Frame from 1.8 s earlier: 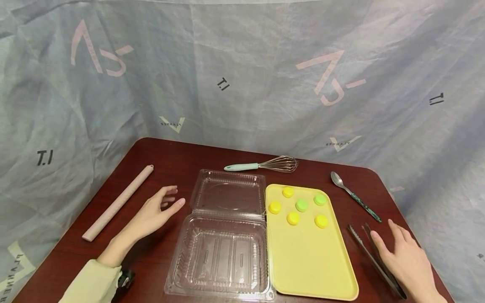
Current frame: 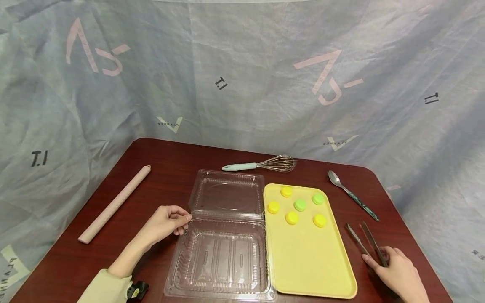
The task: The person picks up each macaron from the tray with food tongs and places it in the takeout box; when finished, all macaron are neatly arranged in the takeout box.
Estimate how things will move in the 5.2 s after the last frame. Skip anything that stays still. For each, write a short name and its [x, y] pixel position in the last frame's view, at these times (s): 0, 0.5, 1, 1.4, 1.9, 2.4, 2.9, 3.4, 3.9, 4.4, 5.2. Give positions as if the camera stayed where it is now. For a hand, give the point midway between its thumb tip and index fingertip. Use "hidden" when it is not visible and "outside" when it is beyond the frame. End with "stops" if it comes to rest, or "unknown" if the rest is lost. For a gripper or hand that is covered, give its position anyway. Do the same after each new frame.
metal food tongs: [375, 253] [377, 253] [380, 244] [381, 237] [372, 218] [358, 207] [346, 206] [341, 207] stops
right hand: [375, 253] [376, 254] [380, 246] [383, 238] [377, 223] [361, 212] [349, 210] [344, 211] stops

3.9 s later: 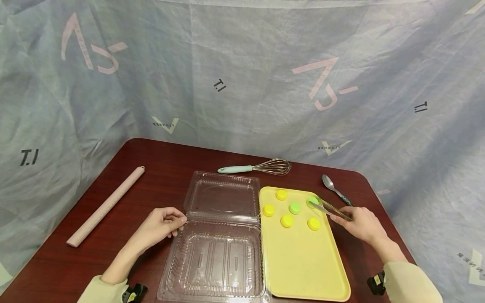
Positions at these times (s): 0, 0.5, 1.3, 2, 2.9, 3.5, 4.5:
metal food tongs: [335, 211] [334, 212] [334, 212] [331, 208] [319, 202] [306, 200] [278, 204]
green macaron: [312, 202] [312, 202] [313, 202] [310, 198] [296, 193] [283, 192] [253, 198]
right hand: [336, 215] [335, 215] [335, 214] [333, 210] [321, 204] [310, 203] [284, 208]

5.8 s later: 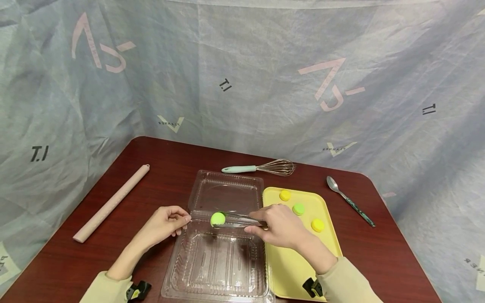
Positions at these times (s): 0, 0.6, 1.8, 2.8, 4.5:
metal food tongs: [243, 221] [232, 232] [224, 240] [224, 241] [250, 221]
green macaron: [218, 220] [207, 231] [200, 241] stops
right hand: [249, 224] [238, 233] [230, 242] [232, 245] [254, 225]

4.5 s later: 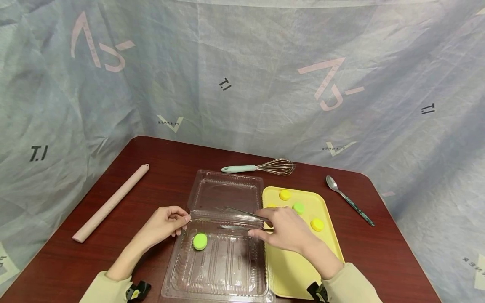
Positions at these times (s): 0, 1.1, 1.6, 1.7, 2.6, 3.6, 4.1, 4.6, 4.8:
metal food tongs: [249, 221] [291, 210] [312, 213] [316, 214] [337, 226] [340, 235] stops
right hand: [254, 225] [295, 218] [315, 218] [319, 220] [341, 232] [343, 241] stops

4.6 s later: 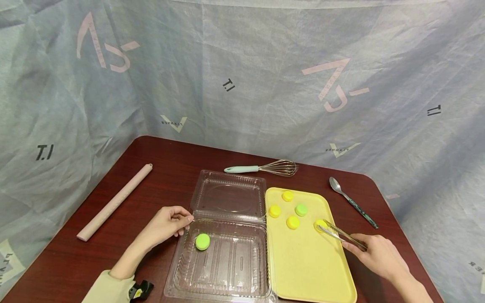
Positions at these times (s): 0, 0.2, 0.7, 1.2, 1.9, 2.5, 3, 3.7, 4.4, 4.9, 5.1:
metal food tongs: [344, 237] [344, 237] [345, 235] [343, 231] [332, 224] [317, 220] [303, 220] [285, 223] [268, 228] [258, 232] [254, 234]
yellow macaron: [321, 226] [320, 226] [321, 223] [318, 219] [307, 213] [291, 210] [278, 211] [260, 217] [243, 224] [233, 229] [230, 232]
right hand: [347, 244] [347, 244] [347, 239] [345, 235] [334, 230] [320, 225] [307, 226] [293, 233] [275, 236] [264, 237] [261, 238]

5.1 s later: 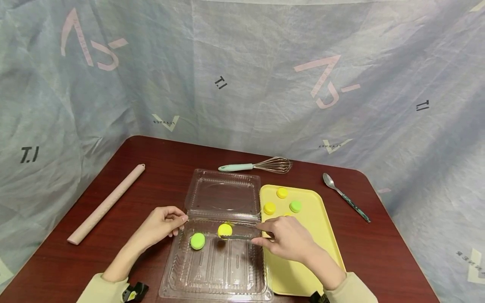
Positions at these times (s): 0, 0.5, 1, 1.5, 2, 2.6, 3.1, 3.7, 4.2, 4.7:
metal food tongs: [249, 231] [244, 236] [243, 239] [242, 240] [241, 240] [243, 239] [249, 231] [271, 215] [297, 201] [308, 203]
yellow macaron: [225, 231] [220, 236] [220, 238] stops
right hand: [257, 236] [251, 240] [249, 241] [249, 242] [251, 246] [252, 247] [255, 234] [276, 220] [300, 206] [311, 208]

